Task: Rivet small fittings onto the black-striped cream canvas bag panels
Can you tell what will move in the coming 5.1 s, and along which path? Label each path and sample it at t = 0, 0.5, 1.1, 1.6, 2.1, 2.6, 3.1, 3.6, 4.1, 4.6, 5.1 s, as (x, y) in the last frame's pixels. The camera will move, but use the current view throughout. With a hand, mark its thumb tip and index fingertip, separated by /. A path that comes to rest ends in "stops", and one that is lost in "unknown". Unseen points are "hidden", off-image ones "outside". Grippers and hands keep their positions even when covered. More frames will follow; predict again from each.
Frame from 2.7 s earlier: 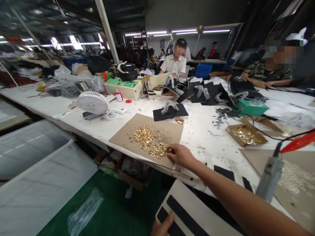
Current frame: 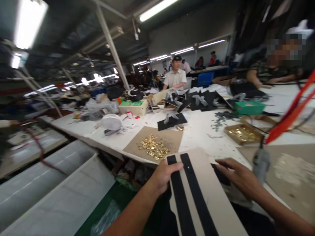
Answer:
black-striped cream bag panel: (199, 197) (225, 225) (226, 208) (225, 204) (224, 202) (227, 190) (223, 188) (223, 192) (221, 201) (224, 207) (223, 204)
small round metal washer: hidden hidden hidden hidden hidden hidden hidden (290, 178) (279, 171) (214, 164) (214, 165)
left hand: (186, 167)/(188, 160) (215, 186)/(214, 185) (215, 163)/(214, 164) (213, 162)/(213, 164) (213, 162)/(210, 147) (217, 165)/(215, 160) (217, 166)/(215, 160) (217, 165)/(216, 160) (215, 168)/(217, 162) stops
right hand: (220, 167)/(217, 165) (227, 191)/(218, 189) (222, 166)/(224, 171) (221, 165)/(225, 171) (220, 165)/(225, 168) (239, 166)/(240, 157) (302, 177)/(295, 174) (295, 180)/(294, 181) (275, 169)/(275, 175) (217, 164)/(217, 168) (249, 166)/(260, 169)

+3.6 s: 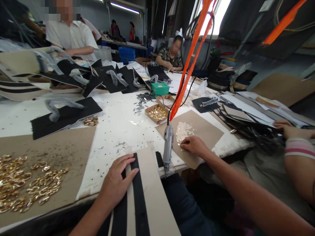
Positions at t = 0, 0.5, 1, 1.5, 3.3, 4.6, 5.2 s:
black-striped cream bag panel: (143, 199) (142, 214) (145, 220) (143, 217) (139, 217) (140, 226) (90, 232)
grey electric screwdriver: (168, 147) (168, 147) (168, 147) (167, 149) (130, 145) (174, 160) (174, 160)
small round metal washer: (181, 145) (176, 148) (133, 167) (132, 170) hidden (124, 184) hidden
left hand: (135, 168)/(135, 161) (134, 173)/(135, 164) (135, 175)/(134, 165) (135, 175)/(134, 167) (134, 173)/(133, 164) outside/(122, 220) outside
right hand: (182, 145)/(182, 146) (175, 149)/(175, 152) (135, 166)/(136, 170) (160, 156)/(167, 152) (113, 164)/(122, 161) (173, 170)/(180, 150) (116, 178)/(126, 163)

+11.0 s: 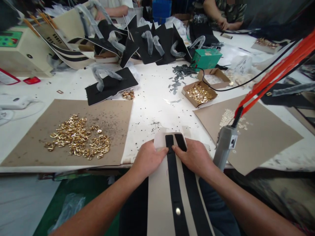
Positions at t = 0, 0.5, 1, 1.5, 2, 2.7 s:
black-striped cream bag panel: (177, 190) (176, 189) (172, 186) (183, 185) (176, 177) (174, 184)
small round metal washer: (178, 211) (178, 210) (175, 211) (174, 207) (174, 203) (175, 207)
left hand: (167, 149)/(167, 147) (166, 148)/(166, 143) (163, 147)/(157, 127) (173, 154)/(169, 143) (173, 154)/(169, 143) (173, 155)/(171, 145)
right hand: (175, 146)/(175, 144) (175, 146)/(177, 145) (173, 146)/(176, 144) (192, 159)/(194, 141) (233, 136)/(228, 134) (226, 135)/(226, 137)

